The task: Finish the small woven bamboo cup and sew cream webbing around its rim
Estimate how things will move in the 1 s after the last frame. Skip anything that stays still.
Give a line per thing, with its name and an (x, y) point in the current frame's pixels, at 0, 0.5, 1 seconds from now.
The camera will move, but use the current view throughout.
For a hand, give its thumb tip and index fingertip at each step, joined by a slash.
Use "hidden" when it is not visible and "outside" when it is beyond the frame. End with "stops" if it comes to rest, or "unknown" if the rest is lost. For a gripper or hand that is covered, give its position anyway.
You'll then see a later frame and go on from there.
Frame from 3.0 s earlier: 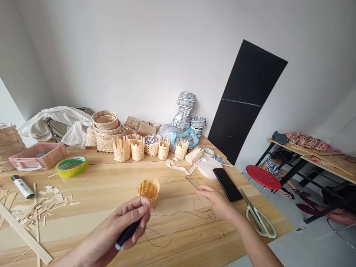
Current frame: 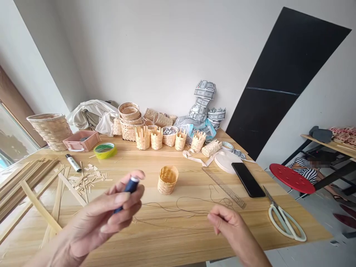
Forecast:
length of thin brown thread: (190, 210) (199, 212) hidden
right hand: (207, 215)/(216, 231) (253, 211)/(257, 221) (241, 213)/(231, 192)

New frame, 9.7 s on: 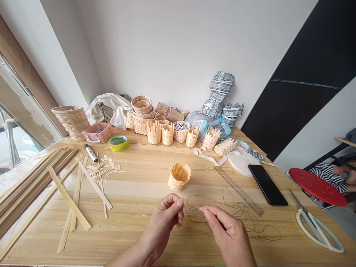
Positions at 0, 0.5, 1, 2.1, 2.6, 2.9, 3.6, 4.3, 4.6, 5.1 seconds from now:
length of thin brown thread: (228, 215) (234, 217) (235, 216) (218, 215) (215, 214) (214, 219) (240, 219) (219, 208) (209, 212) (240, 220)
left hand: (185, 201)/(185, 211) (199, 210)/(201, 206) (199, 206)/(200, 209) (197, 218)/(194, 229) (189, 206)/(184, 214) (214, 207)/(211, 215) (199, 204)/(199, 211) (192, 196)/(190, 203) (194, 199)/(192, 205) (196, 200)/(196, 206)
right hand: (205, 212)/(199, 215) (205, 219)/(196, 210) (203, 215)/(195, 217) (233, 191)/(232, 192) (231, 185)/(227, 188) (223, 197)/(221, 205) (199, 206)/(195, 201) (202, 209)/(201, 217) (203, 212)/(201, 199) (195, 202)/(195, 213)

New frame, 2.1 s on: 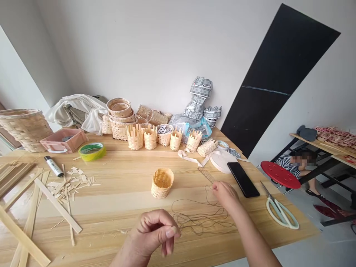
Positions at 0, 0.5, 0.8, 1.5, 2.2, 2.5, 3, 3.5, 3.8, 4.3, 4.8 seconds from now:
length of thin brown thread: (201, 219) (198, 218) (196, 225) (218, 222) (200, 213) (189, 220) (218, 223) (180, 222) (225, 225) stops
left hand: (177, 229)/(175, 241) (170, 216)/(165, 226) (194, 213)/(192, 222) (180, 213)/(179, 220) (172, 206)/(170, 213) (174, 209)/(173, 215) (177, 209)/(176, 215) (158, 194)/(160, 199) (176, 210)/(179, 203) (180, 203)/(180, 213) (178, 203)/(177, 211)
right hand: (215, 190)/(215, 192) (213, 185)/(210, 189) (204, 200)/(203, 209) (180, 214)/(177, 209) (184, 217)/(184, 225) (185, 220)/(184, 206) (176, 211)/(176, 222) (184, 206)/(185, 218) (181, 207)/(181, 219) (181, 209)/(185, 226) (180, 208)/(185, 224)

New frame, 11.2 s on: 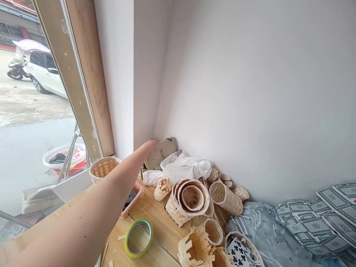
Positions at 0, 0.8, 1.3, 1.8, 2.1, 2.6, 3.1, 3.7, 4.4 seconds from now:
beige handbag with chain strap: (161, 153) (168, 67) hidden hidden hidden hidden hidden hidden hidden
left hand: (159, 147)/(158, 145) (149, 67)/(149, 78) unknown

